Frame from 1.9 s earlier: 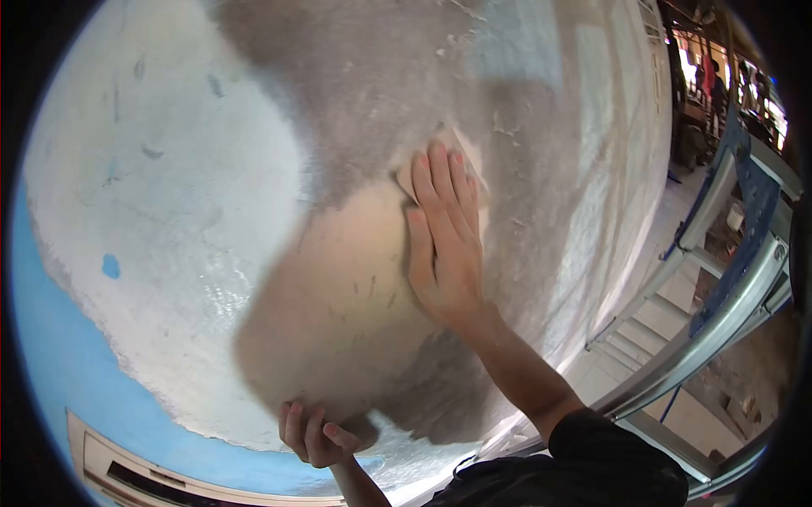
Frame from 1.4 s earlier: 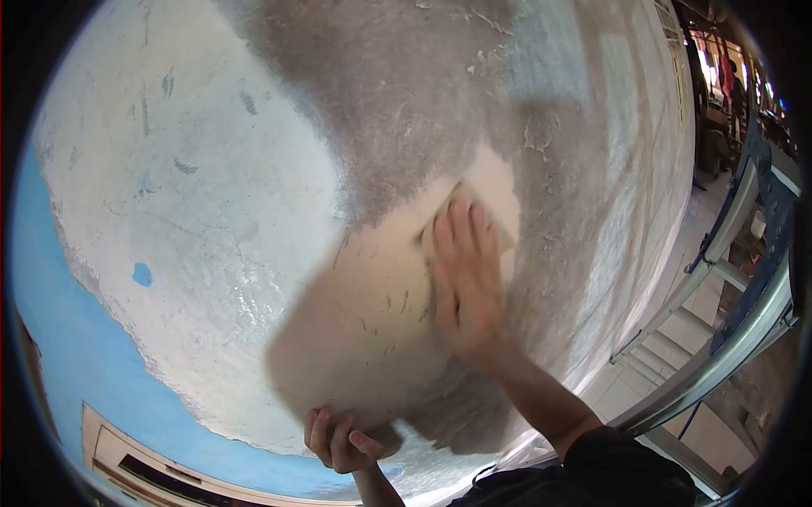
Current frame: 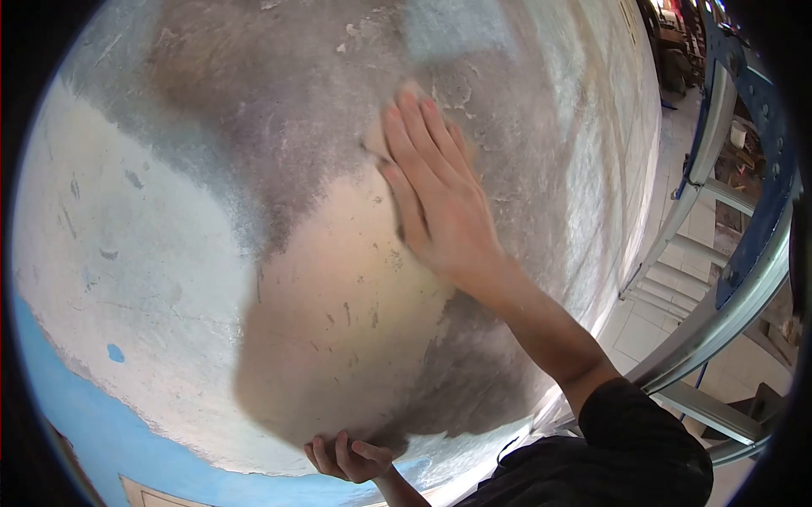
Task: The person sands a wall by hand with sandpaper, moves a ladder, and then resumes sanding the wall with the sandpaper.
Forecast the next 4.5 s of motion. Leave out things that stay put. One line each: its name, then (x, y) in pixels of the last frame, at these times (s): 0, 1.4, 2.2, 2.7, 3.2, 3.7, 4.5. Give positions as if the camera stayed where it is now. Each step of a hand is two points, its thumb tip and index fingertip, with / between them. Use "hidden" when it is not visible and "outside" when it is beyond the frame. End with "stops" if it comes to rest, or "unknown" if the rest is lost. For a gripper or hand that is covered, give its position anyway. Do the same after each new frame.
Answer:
square piece of sandpaper: (416, 136) (412, 231) (355, 209) (382, 276) (409, 299) (393, 269) (386, 239)
right hand: (399, 181)/(400, 120) (395, 261)/(391, 207) (340, 256)/(326, 197) (363, 303)/(351, 256) (388, 323)/(381, 280) (374, 300)/(365, 252) (368, 260)/(351, 208)

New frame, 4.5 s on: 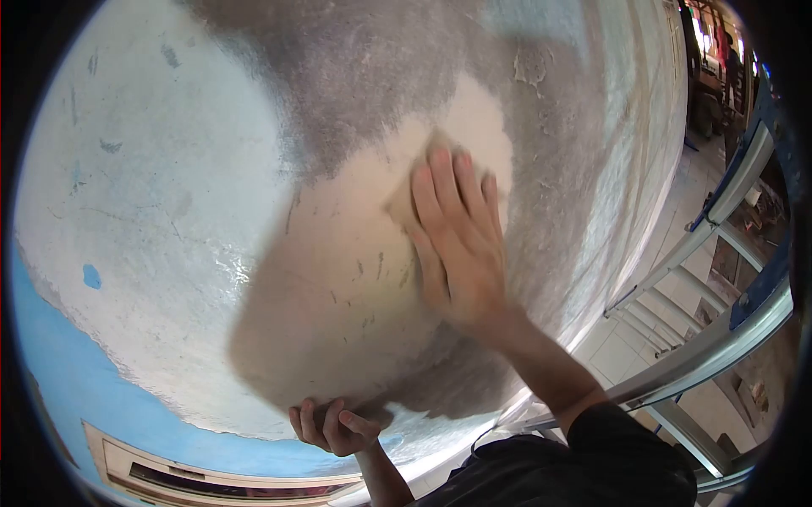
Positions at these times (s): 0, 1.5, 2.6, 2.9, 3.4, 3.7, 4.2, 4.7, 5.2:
square piece of sandpaper: (444, 191) (447, 119) (423, 210) (381, 221) (363, 245) (358, 220) (403, 255) (398, 221) (412, 117)
right hand: (418, 212)/(415, 150) (427, 174)/(435, 110) (400, 245)/(400, 182) (366, 258)/(352, 194) (344, 285)/(326, 234) (343, 266)/(326, 207) (378, 284)/(372, 230) (381, 254)/(372, 192) (383, 173)/(383, 102)

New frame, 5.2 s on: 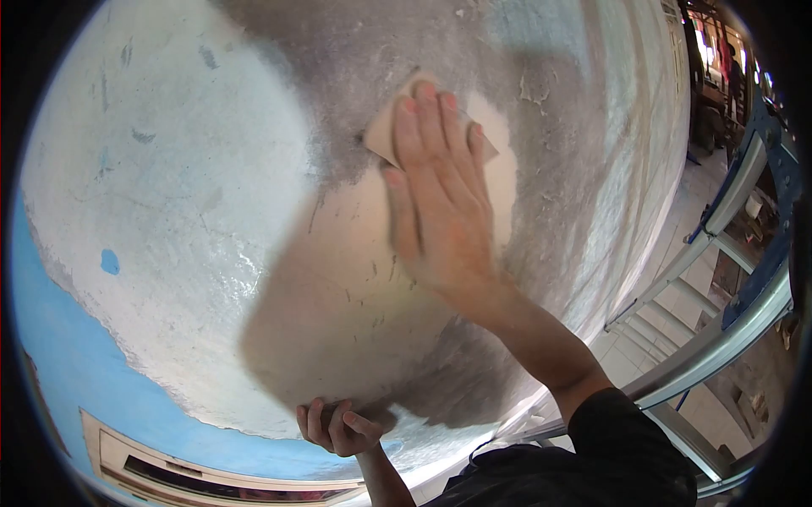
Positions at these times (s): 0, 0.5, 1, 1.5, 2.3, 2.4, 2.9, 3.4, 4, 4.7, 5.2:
square piece of sandpaper: (428, 132) (439, 155) (448, 214) (431, 194) (453, 156) (449, 136) (377, 205) (460, 145) (412, 203) (445, 201) (445, 168)
right hand: (400, 182)/(402, 117) (414, 203)/(417, 138) (422, 241)/(427, 180) (407, 236)/(416, 170) (423, 211)/(424, 152) (412, 191)/(421, 127) (361, 251)/(348, 186) (416, 198)/(415, 139) (397, 234)/(398, 171) (418, 223)/(421, 162) (424, 213)/(428, 148)

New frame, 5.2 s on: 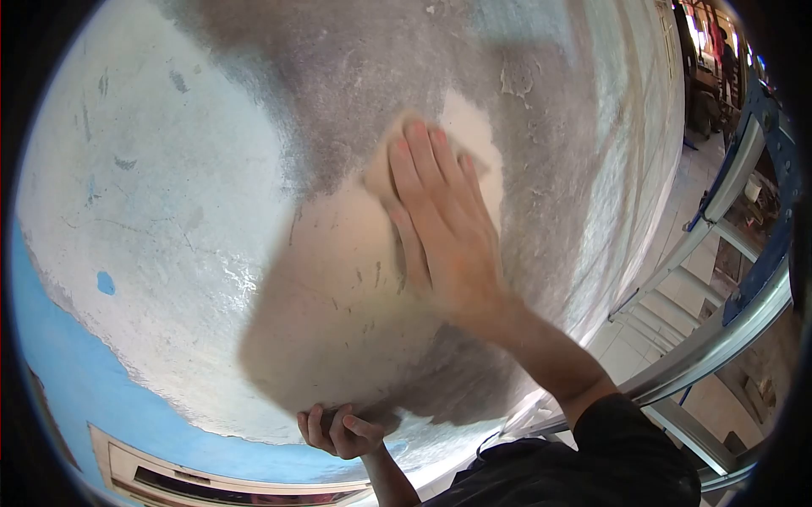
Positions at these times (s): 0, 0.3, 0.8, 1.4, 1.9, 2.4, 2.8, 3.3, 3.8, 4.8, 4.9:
square piece of sandpaper: (424, 171) (421, 213) (378, 189) (426, 321) (476, 356) (346, 262) (360, 242) (340, 225) (310, 179) (388, 245) (367, 229)
left hand: (343, 419)/(344, 411) (341, 420)/(342, 411) (342, 418)/(342, 411) (443, 416)/(388, 389) (476, 366)/(451, 341) (351, 296)/(353, 273) (383, 269)/(394, 219) (351, 258)/(364, 197) (334, 230)/(343, 166) (385, 271)/(396, 219) (374, 261)/(387, 205)
right hand: (405, 218)/(404, 152) (399, 245)/(395, 183) (364, 251)/(355, 185) (443, 344)/(436, 328) (508, 345)/(502, 327) (514, 360)/(503, 353) (523, 353)/(513, 349) (524, 355)/(513, 351) (531, 353)/(519, 351) stops

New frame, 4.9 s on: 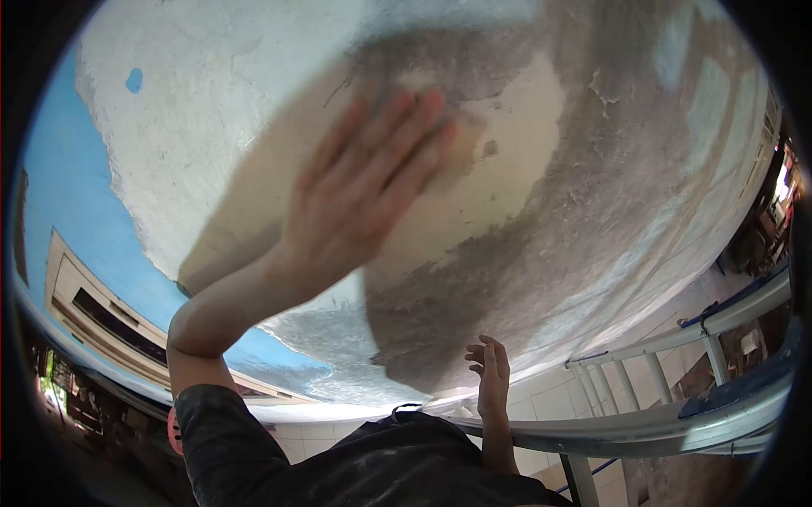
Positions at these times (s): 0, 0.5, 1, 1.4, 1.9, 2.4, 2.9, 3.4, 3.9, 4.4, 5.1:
square piece of sandpaper: (406, 133) (401, 63) (410, 100) (397, 75) (383, 151) (373, 109) (377, 65) (488, 323) (518, 306) (515, 227) (528, 192)
left hand: (396, 167)/(437, 120) (401, 137)/(431, 79) (409, 147)/(446, 93) (403, 119)/(426, 58) (398, 168)/(403, 106) (393, 145)/(398, 78) (390, 126)/(405, 61) (456, 344)/(473, 326) (340, 324)/(326, 293) (248, 321)/(261, 302) (245, 333)/(267, 315)
right hand: (491, 345)/(481, 338) (492, 344)/(481, 337) (495, 345)/(483, 338) (498, 345)/(485, 338) (502, 346)/(489, 338) (498, 347)/(485, 339) (498, 347)/(485, 339) (500, 337)/(510, 314) (529, 310)/(534, 318) (491, 238)/(520, 209) (497, 209)/(541, 176)

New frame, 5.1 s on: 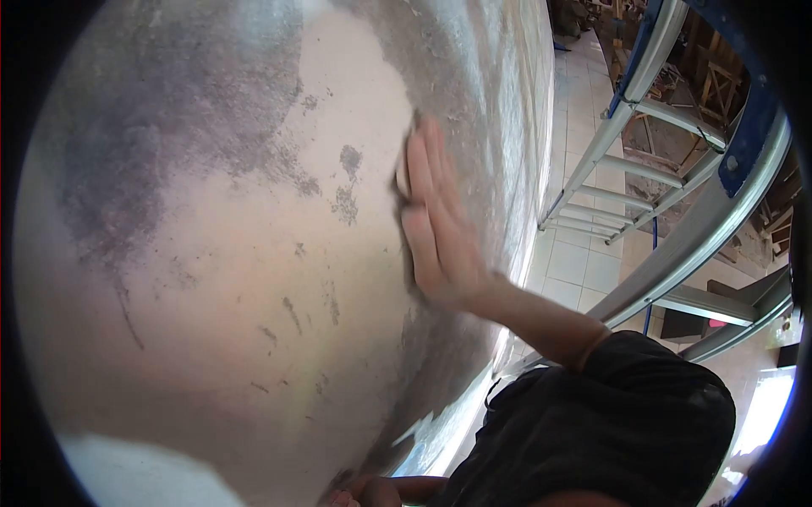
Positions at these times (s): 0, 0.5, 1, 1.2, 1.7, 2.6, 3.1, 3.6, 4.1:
square piece of sandpaper: (417, 162) (419, 198) (420, 228) (419, 126) (419, 173) (430, 248) (423, 228) (403, 132) (410, 194)

